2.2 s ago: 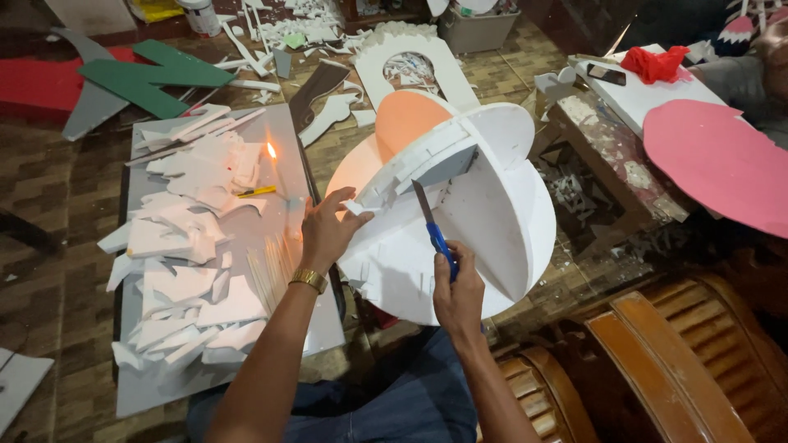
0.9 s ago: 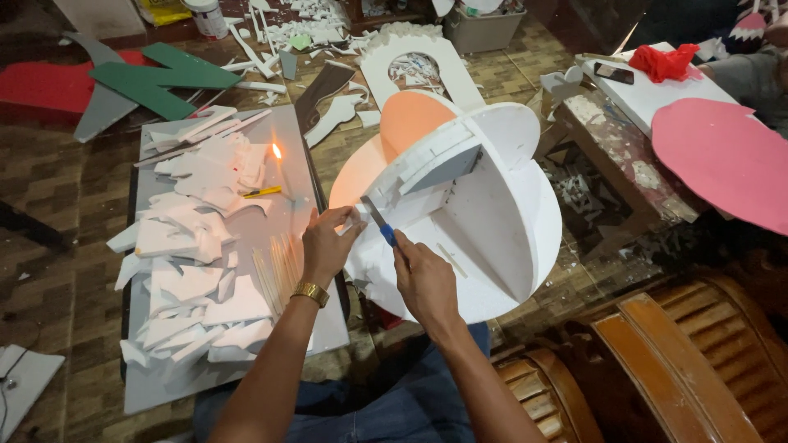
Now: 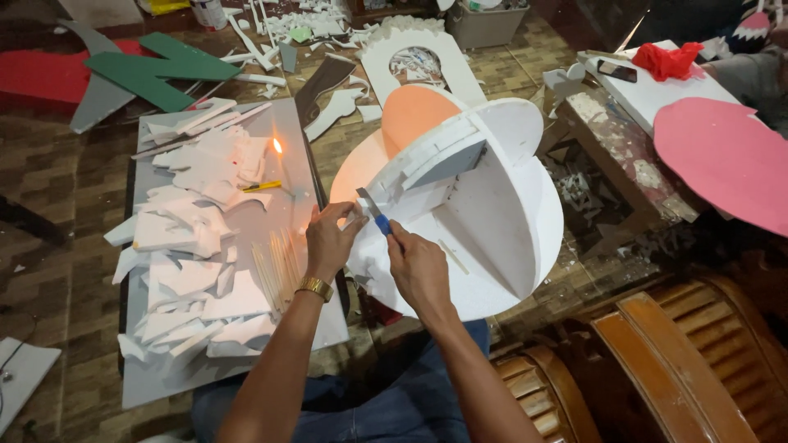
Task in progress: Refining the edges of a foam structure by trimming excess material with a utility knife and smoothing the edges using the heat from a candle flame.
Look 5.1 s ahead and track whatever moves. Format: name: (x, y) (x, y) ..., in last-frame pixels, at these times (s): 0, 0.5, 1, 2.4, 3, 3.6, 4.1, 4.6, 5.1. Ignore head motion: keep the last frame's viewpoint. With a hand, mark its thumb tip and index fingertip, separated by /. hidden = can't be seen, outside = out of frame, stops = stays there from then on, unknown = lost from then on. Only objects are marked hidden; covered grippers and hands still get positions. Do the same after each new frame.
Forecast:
blue utility knife: (379, 219) (380, 226) (371, 213) (429, 219) (402, 248) (402, 236) (416, 238) (389, 229) (386, 224)
left hand: (367, 220)/(357, 210) (366, 220)/(358, 212) (365, 217)/(357, 208) (366, 223)/(352, 201) (388, 246)/(385, 246) (370, 236)/(345, 203) (373, 226)/(353, 201) stops
right hand: (390, 240)/(391, 225) (389, 245)/(391, 230) (381, 233)/(383, 219) (432, 247)/(435, 236) (415, 273)/(414, 265) (412, 260)/(415, 250) (426, 260)/(427, 251) (404, 251)/(401, 231) (399, 244)/(395, 228)

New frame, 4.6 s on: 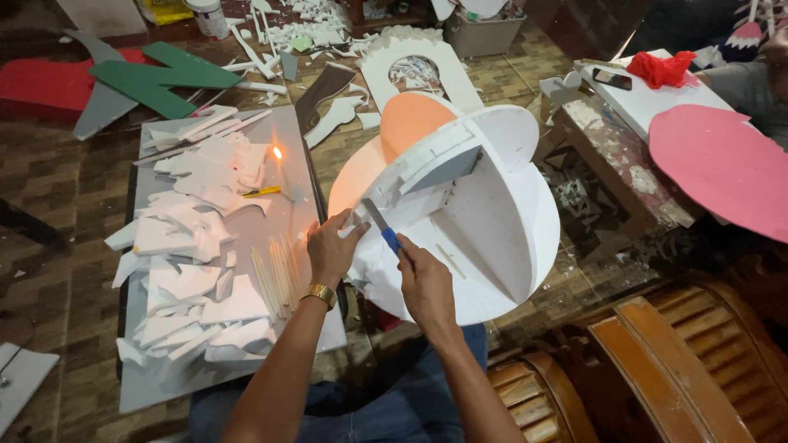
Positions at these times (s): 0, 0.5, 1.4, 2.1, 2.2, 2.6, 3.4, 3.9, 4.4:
blue utility knife: (387, 234) (384, 229) (372, 222) (369, 226) (370, 230) (406, 232) (375, 231) (367, 223) (362, 226)
right hand: (402, 256)/(398, 237) (397, 249)/(393, 233) (388, 240)/(383, 225) (382, 248)/(379, 231) (386, 253)/(381, 234) (415, 255)/(417, 238) (390, 252)/(386, 235) (384, 244)/(380, 227) (377, 245)/(374, 230)

